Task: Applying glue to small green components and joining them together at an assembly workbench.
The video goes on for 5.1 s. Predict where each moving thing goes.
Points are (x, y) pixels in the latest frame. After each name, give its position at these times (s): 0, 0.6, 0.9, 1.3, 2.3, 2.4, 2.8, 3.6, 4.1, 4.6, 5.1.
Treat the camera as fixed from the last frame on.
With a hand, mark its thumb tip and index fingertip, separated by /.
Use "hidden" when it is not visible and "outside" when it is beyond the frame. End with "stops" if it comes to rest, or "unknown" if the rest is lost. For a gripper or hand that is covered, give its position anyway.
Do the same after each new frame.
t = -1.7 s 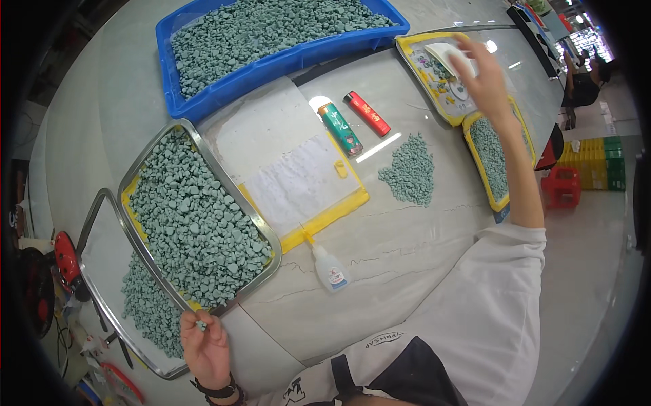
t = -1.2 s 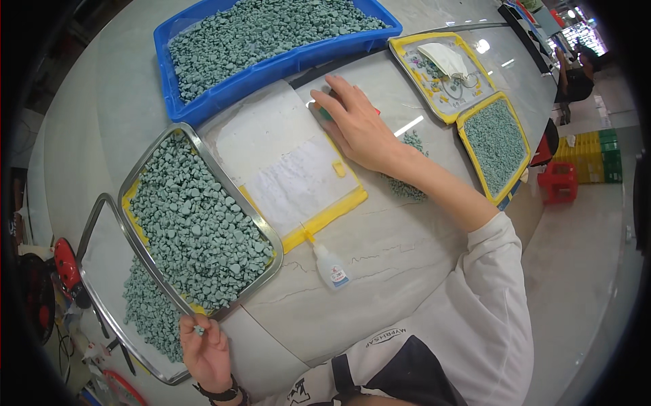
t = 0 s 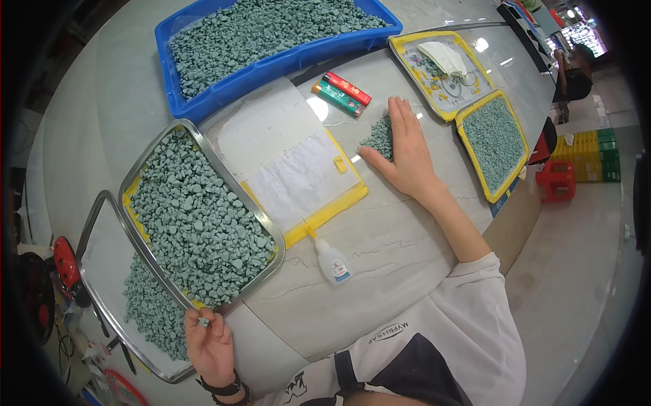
pile of small green chips: (388, 155) (377, 143) (379, 138) (383, 129) (385, 145) stops
small green stone cluster: (203, 322) (209, 323) (209, 323) (211, 320) (225, 320) (225, 321) (221, 339) (247, 325) hidden hidden hidden
left hand: (199, 326)/(193, 311) (204, 328)/(198, 313) (204, 327)/(199, 313) (208, 325)/(199, 308) (222, 327)/(215, 313) (224, 331)/(216, 315) (223, 348)/(216, 328) (255, 338)/(248, 325) (172, 316)/(144, 301) (165, 295)/(135, 276) (179, 301)/(140, 279)

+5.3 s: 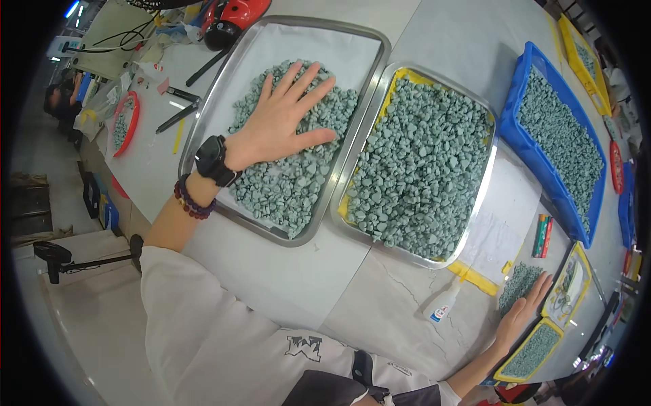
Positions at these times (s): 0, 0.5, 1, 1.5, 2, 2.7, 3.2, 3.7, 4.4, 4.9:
steel tray with white liner: (287, 127) (287, 127) (287, 127) (279, 129) (262, 130) (263, 125) (281, 127) (287, 123) stops
left hand: (328, 133)/(330, 80) (330, 185)/(341, 130) (266, 193)/(263, 147) (228, 215)/(231, 204) (180, 199)/(183, 184) (208, 207)/(211, 199) (238, 221)/(242, 206) (218, 141)/(208, 113) (243, 97)/(227, 67) (280, 62)/(261, 33)
right hand: (524, 298)/(546, 273) (531, 301)/(551, 279) (533, 304)/(553, 285) (540, 305)/(559, 290) (537, 306)/(554, 290) (533, 302)/(549, 287) stops

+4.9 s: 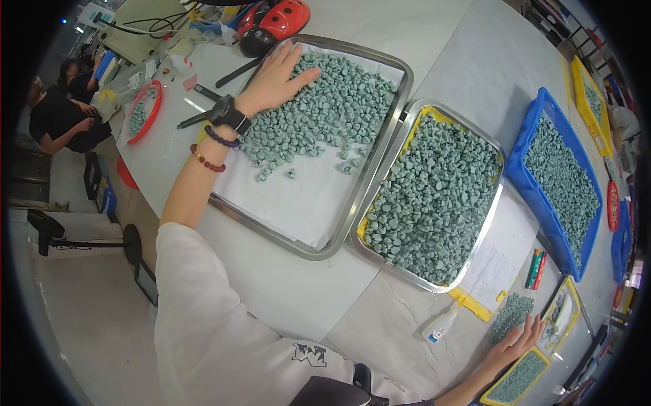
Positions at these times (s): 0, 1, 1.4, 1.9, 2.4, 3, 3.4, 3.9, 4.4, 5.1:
left hand: (313, 80)/(297, 48) (312, 75)/(295, 39) (312, 81)/(304, 44) (329, 81)/(316, 40) unknown

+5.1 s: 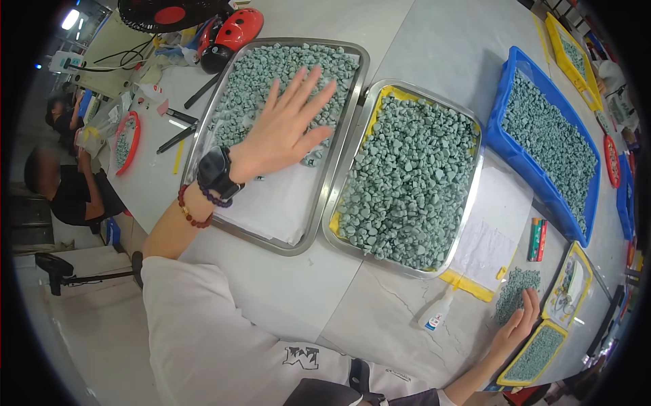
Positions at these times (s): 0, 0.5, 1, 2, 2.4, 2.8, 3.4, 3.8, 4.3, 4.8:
glue bottle with yellow nozzle: (437, 311) (437, 311) (437, 311) (437, 311) (437, 311) (437, 311) (450, 315) (471, 316) (451, 314) (438, 357)
small green stone: hidden hidden hidden hidden hidden hidden (402, 228) (402, 324) (401, 321) (416, 323)
small green stone: hidden hidden hidden hidden hidden hidden hidden (461, 287) (446, 275) (442, 298)
left hand: (327, 122)/(334, 78) (325, 125)/(336, 82) (271, 120)/(262, 78) (316, 128)/(319, 83) (311, 154)/(313, 102) (331, 256)/(339, 196) (392, 234)/(404, 224) (381, 322)/(404, 320) (383, 321)/(403, 321) (418, 331)/(435, 322)

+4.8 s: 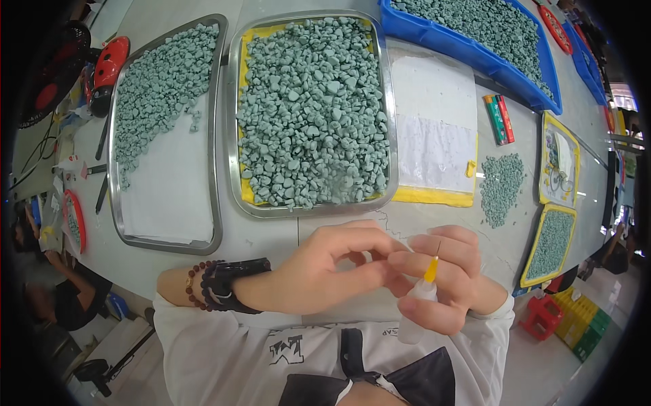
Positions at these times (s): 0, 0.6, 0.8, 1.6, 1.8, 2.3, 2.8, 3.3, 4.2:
glue bottle with yellow nozzle: (417, 308) (452, 298) (488, 307) (482, 296) (479, 291) (477, 289) (477, 290) (476, 289) (411, 230)
small green stone: (378, 269) (399, 265) (390, 266) (389, 258) (387, 254) (386, 257) (386, 256) (377, 253) (360, 247)
small green stone: (402, 227) (404, 270) (396, 268) (396, 252) (394, 251) (392, 254) (393, 254) hidden hidden
left hand: (383, 279)/(403, 261) (380, 279)/(411, 241) (374, 275)/(399, 246) (365, 265)/(384, 250) (370, 266)/(388, 243) (366, 270)/(379, 245) (368, 268)/(380, 245) unknown
right hand: (392, 287)/(406, 301) (408, 294)/(433, 287) (447, 357)/(476, 296) (487, 338)/(433, 283) (481, 332)/(432, 276) (472, 322)/(435, 277) (468, 321)/(438, 278) (468, 320)/(437, 278) (526, 234)/(529, 230)

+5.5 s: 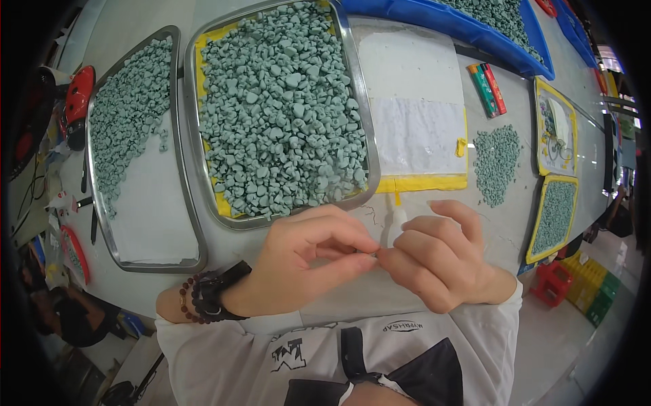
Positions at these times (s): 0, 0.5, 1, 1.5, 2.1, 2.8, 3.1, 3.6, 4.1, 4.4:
small green stone: hidden hidden (369, 248) (373, 253) (372, 261) (375, 269) (375, 272) (377, 278) hidden hidden
left hand: (356, 263)/(370, 247) (358, 286)/(369, 279) (353, 261)/(372, 232) (355, 262)/(376, 239) (358, 269)/(372, 249) (362, 279)/(377, 261) (360, 280)/(375, 264) (363, 283)/(379, 266) (361, 279)/(383, 269) (356, 279)/(381, 271)
right hand: (393, 254)/(392, 248) (380, 282)/(387, 282) (394, 268)/(394, 262) (389, 259)/(388, 251) (387, 259)/(389, 254) (388, 267)/(389, 259) (390, 268)/(392, 266) (400, 285)/(394, 266) unknown

